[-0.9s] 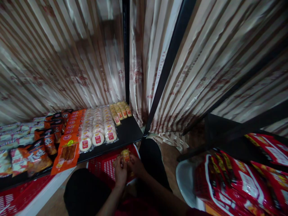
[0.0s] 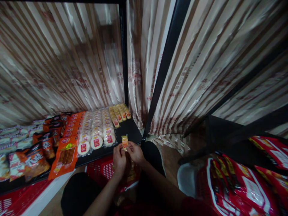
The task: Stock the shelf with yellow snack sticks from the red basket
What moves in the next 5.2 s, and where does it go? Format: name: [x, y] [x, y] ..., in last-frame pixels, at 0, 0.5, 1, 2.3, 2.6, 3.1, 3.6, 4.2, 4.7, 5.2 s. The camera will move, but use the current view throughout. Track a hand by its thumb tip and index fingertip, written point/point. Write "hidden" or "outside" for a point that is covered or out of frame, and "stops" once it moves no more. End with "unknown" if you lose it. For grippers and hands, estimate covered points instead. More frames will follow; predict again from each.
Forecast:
yellow snack stick packet: [125, 142] [125, 136] [124, 132] [122, 121] stops
left hand: [122, 150]/[123, 145] [123, 143]/[123, 138] [123, 138]/[124, 134] [124, 126]/[123, 124] [124, 127]/[122, 124] [124, 128]/[123, 125] [124, 128]/[122, 125] [125, 129]/[124, 126] [128, 136]/[127, 131] [126, 151]/[127, 144]
right hand: [127, 147]/[125, 144] [128, 140]/[126, 137] [127, 136]/[126, 132] [126, 125]/[125, 122] [126, 124]/[124, 122] [125, 124]/[124, 124] [125, 124]/[124, 125] [126, 123]/[125, 124] [127, 132]/[125, 131] [127, 147]/[122, 144]

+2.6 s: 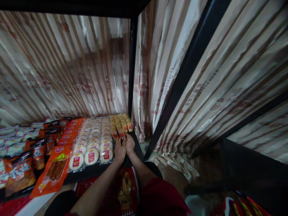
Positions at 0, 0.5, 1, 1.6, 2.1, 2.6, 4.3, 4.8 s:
left hand: [123, 142]/[121, 138] [123, 143]/[122, 139] [123, 143]/[122, 139] [125, 144]/[124, 140] [126, 154]/[126, 147] [123, 173]/[125, 164] unknown
right hand: [126, 138]/[124, 135] [125, 138]/[124, 137] [125, 138]/[124, 138] [126, 137]/[125, 137] [127, 148]/[124, 146] [124, 168]/[118, 163] unknown

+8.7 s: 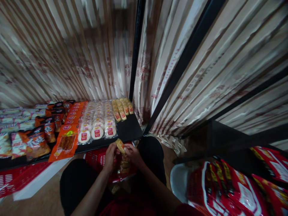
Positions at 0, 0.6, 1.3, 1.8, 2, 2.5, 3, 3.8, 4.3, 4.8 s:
yellow snack stick packet: [121, 146] [124, 141] [128, 125] [130, 118] [131, 116] [130, 113] stops
left hand: [117, 143]/[118, 145] [124, 139]/[123, 140] [126, 127]/[126, 125] [129, 122]/[130, 120] [130, 120]/[130, 118] [131, 117]/[131, 116] [129, 119]/[129, 117] [126, 120]/[125, 116] [126, 120]/[126, 117] [126, 121]/[127, 119]
right hand: [124, 148]/[123, 147] [126, 144]/[124, 143] [129, 131]/[129, 128] [132, 125]/[131, 120] [131, 122]/[132, 118] [131, 119]/[131, 114] [131, 120]/[130, 114] stops

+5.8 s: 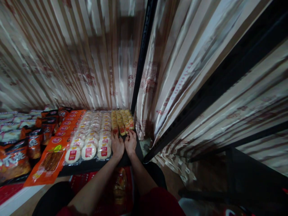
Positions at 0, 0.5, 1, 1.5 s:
left hand: [119, 138]/[118, 132] [119, 140]/[118, 132] [119, 141]/[120, 134] [121, 150]/[124, 144]

